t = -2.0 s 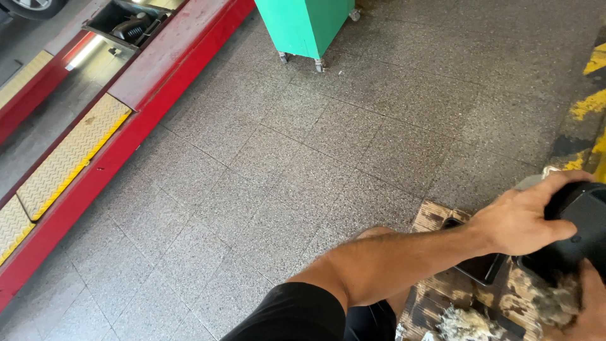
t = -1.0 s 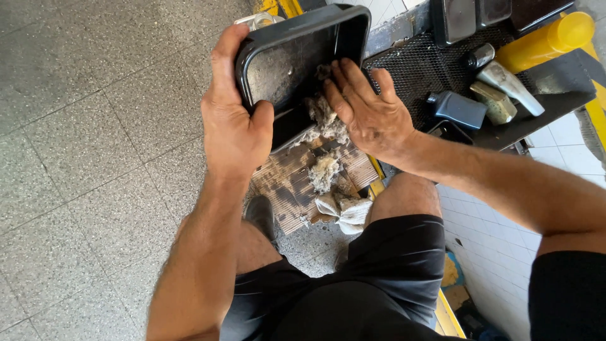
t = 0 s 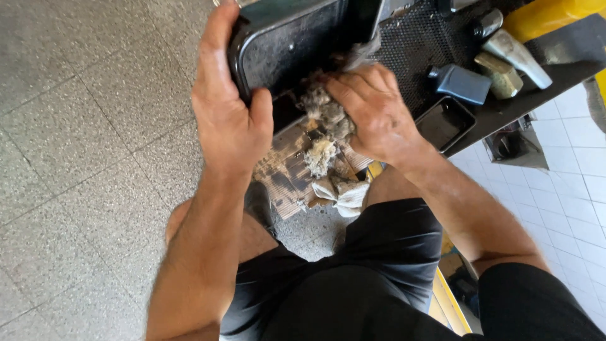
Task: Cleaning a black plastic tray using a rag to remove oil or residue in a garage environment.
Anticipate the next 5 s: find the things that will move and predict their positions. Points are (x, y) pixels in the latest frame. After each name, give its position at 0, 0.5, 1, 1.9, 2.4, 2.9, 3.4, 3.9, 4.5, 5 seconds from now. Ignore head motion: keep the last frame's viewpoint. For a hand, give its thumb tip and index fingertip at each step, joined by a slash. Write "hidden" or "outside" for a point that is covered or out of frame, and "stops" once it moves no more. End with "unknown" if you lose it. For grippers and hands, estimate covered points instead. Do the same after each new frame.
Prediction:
black plastic tray: (303, 47) (270, 56) (302, 44) (312, 70) (311, 78) (253, 84) (172, 114) (209, 114) (219, 139) (219, 139)
black plastic tray: (273, 116) (273, 116) (273, 116) (273, 116) (273, 116) (273, 116) (273, 116) (273, 116) (266, 117) (206, 112)
dirty grey fibrous rag: (329, 106) (384, 80) (256, 77) (256, 56) (262, 72) (257, 87) (370, 112) (377, 133) (392, 136) (388, 131)
left hand: (249, 92)/(232, 12) (225, 80)/outside (262, 82)/(228, 14) (231, 52)/(225, 11) (234, 57)/(239, 37) (202, 53)/(194, 35) (133, 137)/(138, 136) (212, 143)/(201, 146) (243, 140)/(246, 145) (186, 135)/(182, 135)
right hand: (360, 110)/(337, 75) (390, 106)/(414, 68) (277, 101)/(282, 83) (323, 52)/(289, 45) (253, 107)/(253, 117) (293, 96)/(279, 84) (374, 132)/(372, 103) (375, 147)/(375, 124) (390, 151)/(390, 126) (388, 146)/(387, 121)

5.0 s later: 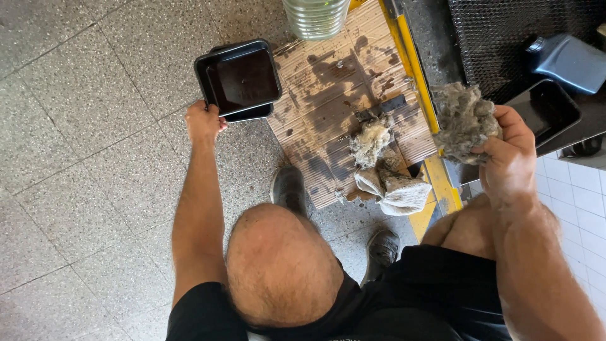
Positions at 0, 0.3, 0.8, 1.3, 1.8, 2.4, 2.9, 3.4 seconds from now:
black plastic tray: (544, 112) (544, 112) (544, 112) (544, 112) (544, 112) (547, 108) (569, 51) (590, 39)
dirty grey fibrous rag: (464, 121) (469, 122) (409, 130) (321, 117) (313, 126) stops
left hand: (214, 105)/(211, 105) (165, 89)/(228, 53) (335, 83)/(386, 79) (336, 130)/(344, 102) (331, 136)/(320, 115) (324, 126)/(322, 80) (408, 274)/(421, 227) (429, 277)/(456, 216)
right hand: (475, 149)/(480, 114) (481, 148)/(487, 113) (443, 144)/(437, 107) (418, 154)/(410, 128) (510, 160)/(530, 139) (534, 130)/(537, 124) (605, 63)/(594, 63) outside

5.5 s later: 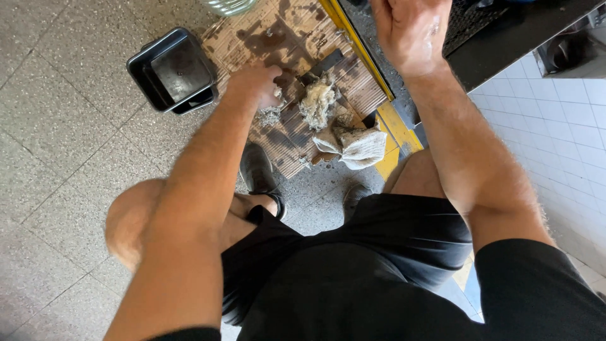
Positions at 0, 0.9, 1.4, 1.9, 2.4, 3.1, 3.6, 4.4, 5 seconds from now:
black plastic tray: hidden (292, 3) (293, 19) (273, 45) (277, 57) (300, 54) (296, 60) (279, 63) (292, 71)
dirty grey fibrous rag: (272, 106) (257, 64) (280, 76) (227, 57) (229, 55) (242, 46) (254, 58) (323, 82) (314, 70)
left hand: (281, 107)/(284, 79) (236, 72)/(233, 64) (266, 51)/(239, 67) (248, 71)/(214, 61) (247, 69)/(236, 53) (265, 47)/(226, 47) (276, 65)/(237, 52) (313, 81)/(306, 74) (266, 81)/(262, 84)

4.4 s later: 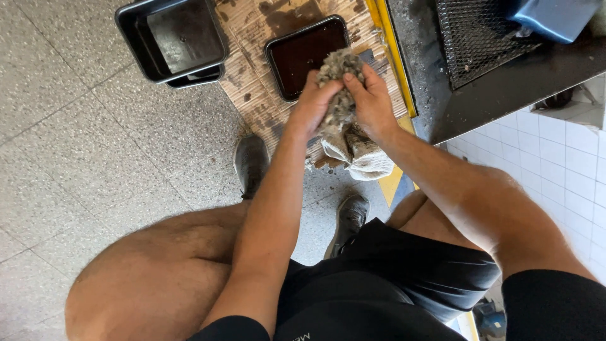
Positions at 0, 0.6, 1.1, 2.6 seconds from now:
dirty grey fibrous rag: (340, 81) (318, 61) (311, 44) (330, 67)
left hand: (343, 85)/(333, 73) (278, 66)/(272, 69) (278, 58)/(276, 68) (279, 53)/(277, 60)
right hand: (345, 80)/(337, 67) (311, 75)/(291, 66) (309, 76)/(286, 60) (342, 85)/(343, 65)

